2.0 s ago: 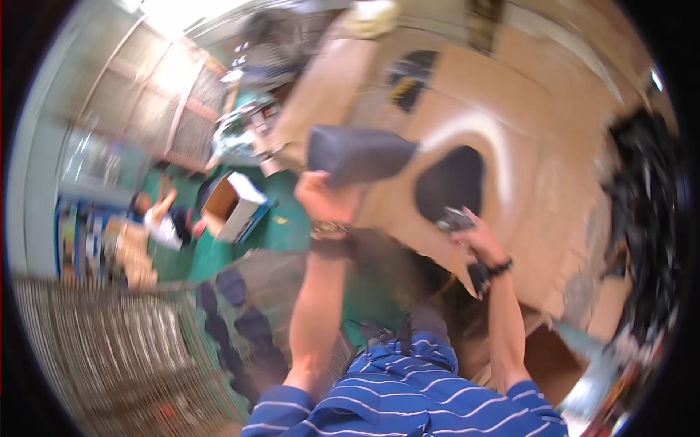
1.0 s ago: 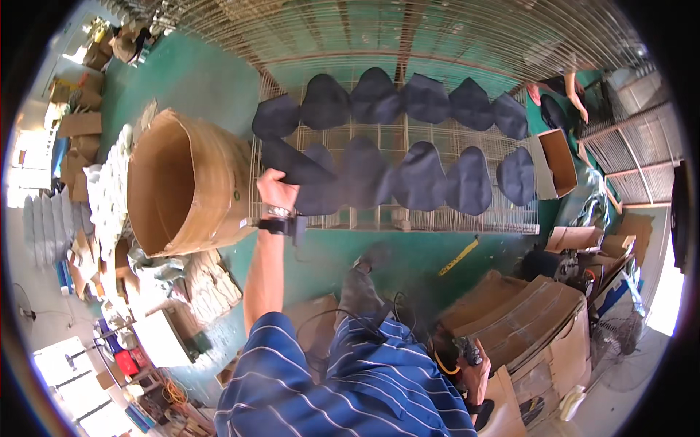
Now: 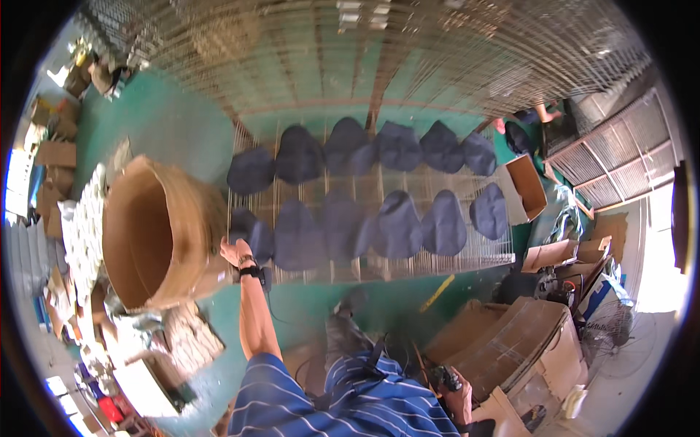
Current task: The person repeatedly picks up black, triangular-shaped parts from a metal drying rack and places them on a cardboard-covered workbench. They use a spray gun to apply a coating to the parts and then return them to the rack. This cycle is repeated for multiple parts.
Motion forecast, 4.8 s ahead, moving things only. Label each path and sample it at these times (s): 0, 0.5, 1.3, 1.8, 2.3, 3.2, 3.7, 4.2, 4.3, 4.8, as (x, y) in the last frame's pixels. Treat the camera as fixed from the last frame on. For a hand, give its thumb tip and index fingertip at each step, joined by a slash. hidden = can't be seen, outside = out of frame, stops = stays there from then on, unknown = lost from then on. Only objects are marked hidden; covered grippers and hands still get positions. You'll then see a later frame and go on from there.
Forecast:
metal spray gun: (447, 378) (448, 393) (442, 405) (441, 436) outside outside outside outside outside outside
wire grid shelf: hidden (460, 38) (428, 223) (534, 379) stops
left hand: (236, 242)/(224, 238) (388, 9)/outside (365, 288)/(366, 269) (370, 308)/(370, 303) (405, 322)/(404, 317) (449, 318)/(450, 316) (447, 318)/(445, 316) (456, 335)/(454, 331) (458, 339)/(456, 335) (483, 402)/(483, 399)
right hand: (442, 387)/(452, 369) (444, 400)/(450, 388) (436, 413)/(446, 400) outside/(448, 435) outside outside outside outside outside outside

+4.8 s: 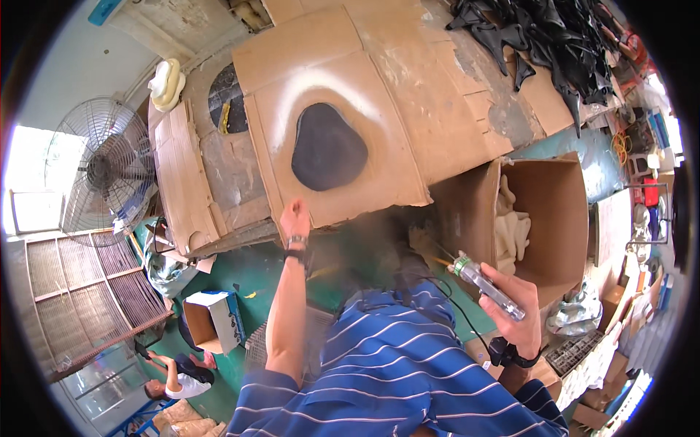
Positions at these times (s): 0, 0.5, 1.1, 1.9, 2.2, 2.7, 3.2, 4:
metal spray gun: (486, 285) (497, 263) (380, 206) (345, 169) (345, 166) (351, 246) (336, 310) (337, 380)
black triangular fabric piece: (327, 149) (326, 148) (331, 139) (250, 73) (193, 168) (318, 390) outside outside
left hand: (303, 202)/(300, 200) (306, 183)/(300, 178) (306, 151)/(306, 151) (216, 97)/(217, 88) (211, 227)/(209, 216) (339, 396)/(327, 388) outside outside
right hand: (486, 301)/(487, 266) (492, 280)/(495, 242) (389, 216)/(378, 174) (358, 182)/(356, 155) (356, 179)/(347, 160) (364, 248)/(333, 233) (350, 312)/(327, 309) (348, 380)/(337, 378)

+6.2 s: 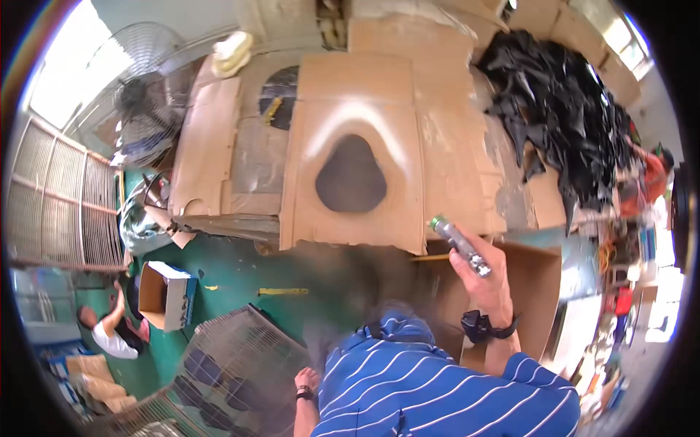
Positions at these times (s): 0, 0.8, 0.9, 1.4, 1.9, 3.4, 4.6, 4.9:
metal spray gun: (460, 245) (434, 311) (430, 295) (452, 311) (454, 304) (419, 261) (355, 207) (359, 215)
black triangular fabric piece: (350, 176) (350, 176) (350, 176) (350, 176) (350, 176) (351, 176) (329, 93) (283, 179)
left hand: (308, 367)/(306, 363) (277, 304)/(278, 302) (277, 320)/(277, 321) (280, 313)/(282, 310) (283, 300)/(284, 297) (322, 185)/(319, 184) (303, 96)/(309, 84) (253, 205)/(253, 183)
right hand: (454, 259)/(456, 232) (432, 322)/(440, 292) (428, 310)/(437, 280) (444, 323)/(451, 296) (450, 315)/(460, 286) (418, 274)/(420, 241) (367, 220)/(368, 194) (365, 229)/(362, 195)

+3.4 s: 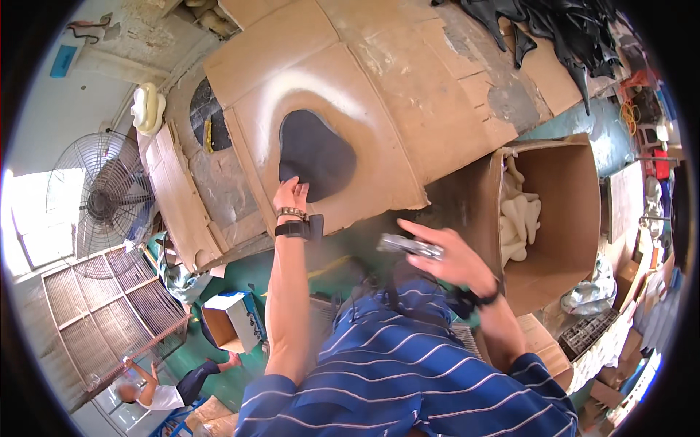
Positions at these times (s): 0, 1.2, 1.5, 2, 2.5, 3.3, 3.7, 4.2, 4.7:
metal spray gun: (411, 246) (337, 183) (342, 194) (345, 275) (324, 322) (324, 354) (326, 330) (337, 311) (286, 281)
black triangular fabric piece: (315, 155) (227, 101) (226, 232) (301, 381) (365, 411) (395, 428) stops
left hand: (294, 177)/(291, 176) (204, 126)/(205, 106) (221, 264)/(210, 245) (314, 382)/(314, 383) (372, 413)/(373, 413) (397, 406)/(396, 401) (368, 331)/(367, 328) (390, 330)/(392, 331) (367, 357)/(366, 353)
right hand: (416, 261)/(405, 222) (354, 194)/(347, 160) (353, 208)/(336, 170) (359, 281)/(325, 261) (332, 321)/(306, 321) (334, 356)/(312, 351) (337, 331)/(316, 329) (352, 319)/(325, 300) (291, 284)/(267, 269)

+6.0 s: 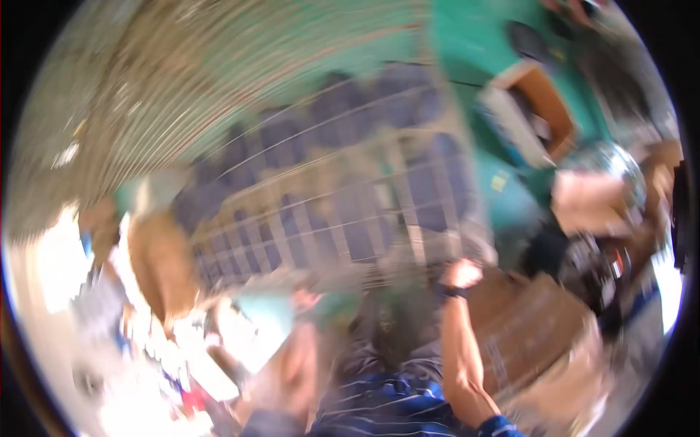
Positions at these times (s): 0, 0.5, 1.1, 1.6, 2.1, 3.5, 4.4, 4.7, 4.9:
metal spray gun: hidden hidden hidden hidden hidden (504, 413) outside outside outside
left hand: (300, 284)/(300, 283) (288, 290)/(272, 291) (315, 269)/(316, 265) (343, 277)/(339, 273) (335, 288)/(339, 289) (336, 262)/(332, 259) (396, 284)/(397, 281) (452, 285)/(453, 280) (444, 298)/(440, 299)
right hand: (454, 268)/(460, 271) (484, 248)/(476, 249) (524, 183)/(513, 184) (519, 177)/(525, 179) (516, 202)/(513, 205) (457, 419)/(455, 415) outside outside outside

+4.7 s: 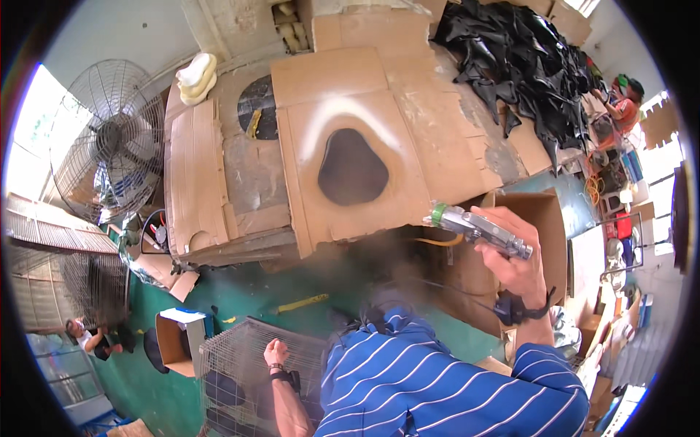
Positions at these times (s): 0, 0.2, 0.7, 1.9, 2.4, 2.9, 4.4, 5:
metal spray gun: (479, 229) (488, 238) (472, 242) (503, 258) (499, 264) (509, 250) (477, 206) (346, 189)
black triangular fabric piece: (352, 168) (352, 168) (352, 168) (352, 168) (352, 168) (352, 168) (341, 124) (349, 127)
left hand: (279, 341)/(278, 339) (289, 336)/(293, 337) (297, 324)/(299, 324) (302, 318)/(305, 318) (302, 319)/(306, 318) (308, 277)/(306, 274) (319, 131)/(318, 123) (330, 134)/(329, 127)
right hand: (488, 246)/(478, 212) (491, 266)/(481, 218) (466, 264)/(469, 223) (495, 279)/(497, 245) (493, 286)/(491, 252) (500, 276)/(501, 241) (474, 229)/(468, 197) (350, 204)/(345, 180)

